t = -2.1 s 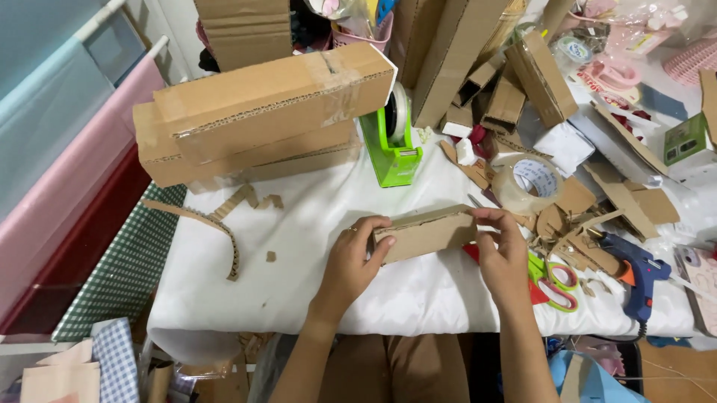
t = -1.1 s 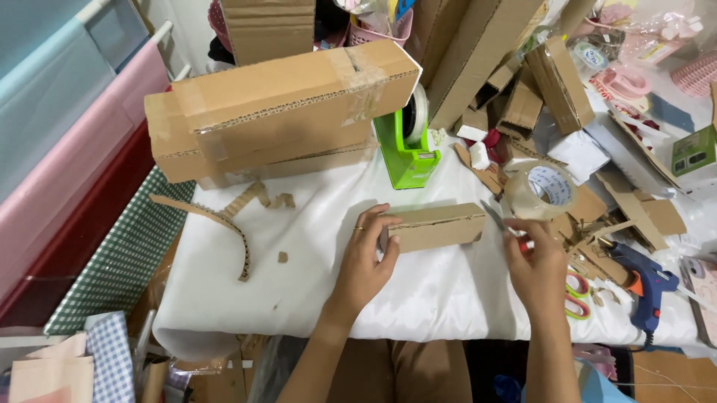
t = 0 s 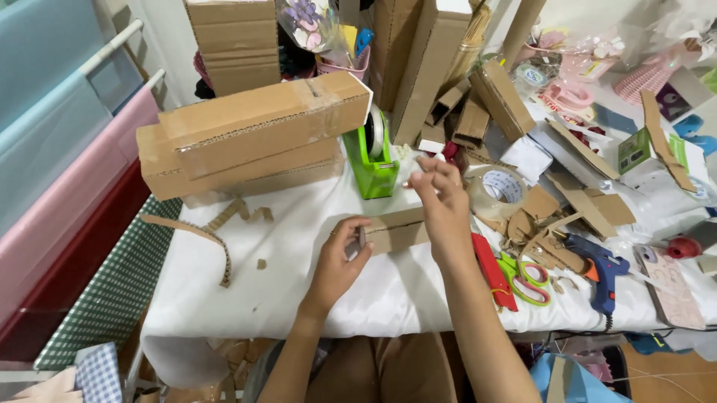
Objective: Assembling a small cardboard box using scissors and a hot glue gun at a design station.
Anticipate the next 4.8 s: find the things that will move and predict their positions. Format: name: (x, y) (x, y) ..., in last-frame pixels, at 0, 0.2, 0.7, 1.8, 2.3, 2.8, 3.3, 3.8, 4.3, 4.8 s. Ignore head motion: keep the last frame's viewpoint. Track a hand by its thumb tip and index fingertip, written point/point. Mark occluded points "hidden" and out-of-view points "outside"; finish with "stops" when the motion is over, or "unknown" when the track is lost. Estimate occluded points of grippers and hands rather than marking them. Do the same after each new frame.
small cardboard box: (403, 231) (423, 230) (438, 209) (459, 207) (453, 207) (448, 219) (442, 242) (441, 247) (427, 252) (429, 254)
left hand: (372, 245)/(371, 221) (386, 244)/(383, 221) (399, 229)/(399, 209) (406, 221)/(407, 196) (393, 212)/(397, 192) (393, 214)/(401, 195) (381, 236)/(385, 211) (380, 243)/(381, 226) (384, 253)/(381, 241) (398, 256)/(395, 241)
right hand: (415, 174)/(408, 188) (450, 239)/(433, 254) (462, 309)/(451, 330) (434, 302)/(437, 316) (412, 242)/(412, 238) (404, 205)/(401, 202) (411, 227)/(393, 224) (415, 222)/(403, 221) (406, 181)/(399, 193) (388, 177)/(393, 185)

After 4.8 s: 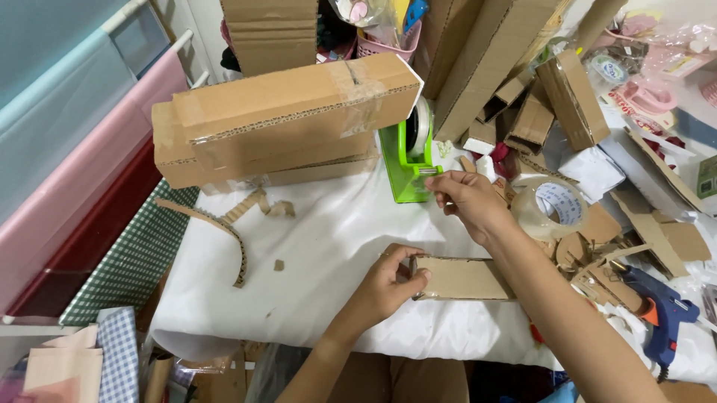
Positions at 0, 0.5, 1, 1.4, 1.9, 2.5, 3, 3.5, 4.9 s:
small cardboard box: (465, 279) (463, 285) (459, 302) (460, 290) (461, 297) (454, 312) (454, 319) (455, 319) (457, 333)
strip of clear tape: hidden hidden hidden hidden (443, 324) (430, 287) (419, 293) (413, 296) hidden
left hand: (428, 277)/(425, 257) (425, 284)/(422, 261) (418, 311)/(422, 281) (408, 305)/(426, 297) (407, 312)/(415, 295) (403, 323)/(419, 302) (419, 353)/(412, 320) (423, 349)/(413, 313) (432, 357)/(424, 308)
right hand: (425, 182)/(430, 192) (432, 191)/(433, 197) (449, 245)/(445, 248) (454, 395)/(448, 386) (477, 345)/(473, 337) (444, 266)/(439, 267) (427, 286)/(423, 286) (421, 289)/(419, 291) (442, 293)/(428, 285)

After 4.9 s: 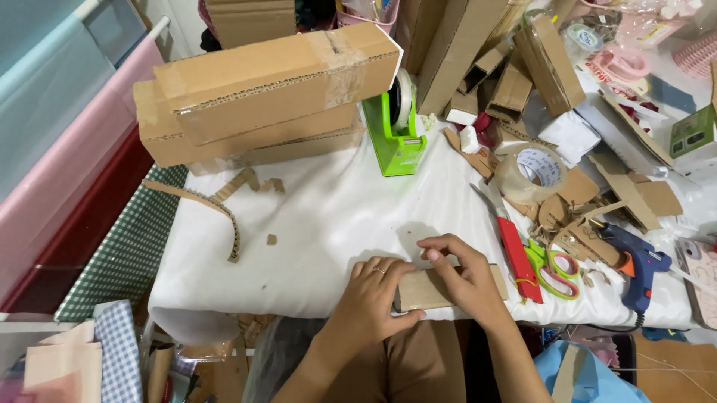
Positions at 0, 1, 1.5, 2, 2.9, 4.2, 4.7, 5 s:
small cardboard box: (448, 288) (396, 215) (400, 216) (397, 212) (400, 224) (400, 234) (401, 226) (402, 221)
strip of clear tape: hidden hidden hidden (443, 262) (460, 252) (474, 287) (467, 288) (461, 259)
left hand: (425, 312)/(415, 268) (363, 247)/(365, 211) (356, 241)/(367, 220) (351, 241)/(376, 213) (401, 223)/(421, 209) (406, 234)/(418, 220) (412, 231)/(421, 204) (405, 223)/(422, 197)
right hand: (432, 251)/(418, 246) (410, 126)/(411, 136) (472, 217)/(452, 228) (466, 279)/(457, 293) (488, 272)/(475, 280) (509, 318)/(499, 334) (491, 323)/(484, 337) (483, 317)/(475, 331)

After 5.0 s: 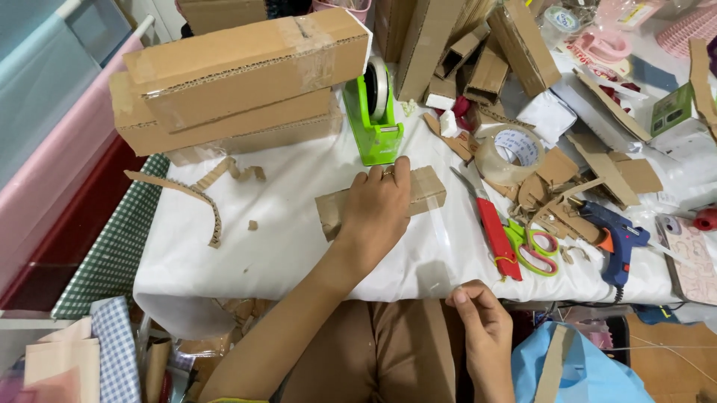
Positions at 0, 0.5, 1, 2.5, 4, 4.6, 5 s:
small cardboard box: (381, 203) (378, 206) (384, 198) (381, 239) (367, 240) (367, 257) (371, 267)
strip of clear tape: (438, 237) (435, 231) (423, 218) hidden hidden hidden hidden
strip of clear tape: hidden hidden hidden hidden hidden (415, 182) (415, 241)
left hand: (385, 206)/(400, 179) (393, 222)/(409, 174) (393, 214)/(406, 181) (402, 257)/(414, 171) (401, 249)/(418, 192) (402, 270)/(408, 220) (399, 265)/(408, 235)
right hand: (459, 292)/(453, 306) (453, 292)/(448, 306) (426, 246)/(420, 252) (434, 231)/(415, 212) (404, 155)/(402, 159) (418, 176)/(419, 179) (412, 198)/(411, 204)

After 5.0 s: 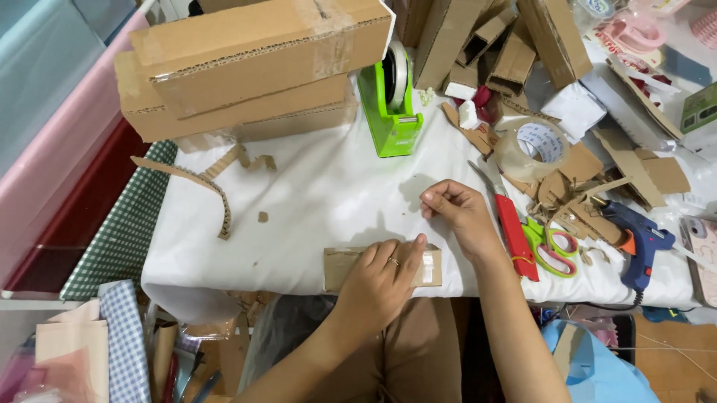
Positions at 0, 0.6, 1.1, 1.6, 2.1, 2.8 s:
small cardboard box: (382, 269) (381, 244) (373, 236) (373, 246) (367, 253) (371, 259)
strip of clear tape: (428, 241) (438, 212) (429, 209) (422, 225) (417, 231) (419, 230)
left hand: (411, 267)/(423, 238) (417, 252)/(442, 232) (401, 241)/(419, 221) (411, 268)/(415, 241) (396, 256)/(410, 230) (400, 255)/(414, 227)
right hand: (426, 196)/(425, 202) (446, 185)/(443, 187) (431, 191)/(433, 190) (420, 211)/(421, 211) (413, 219)/(415, 221) (418, 226)/(415, 223)

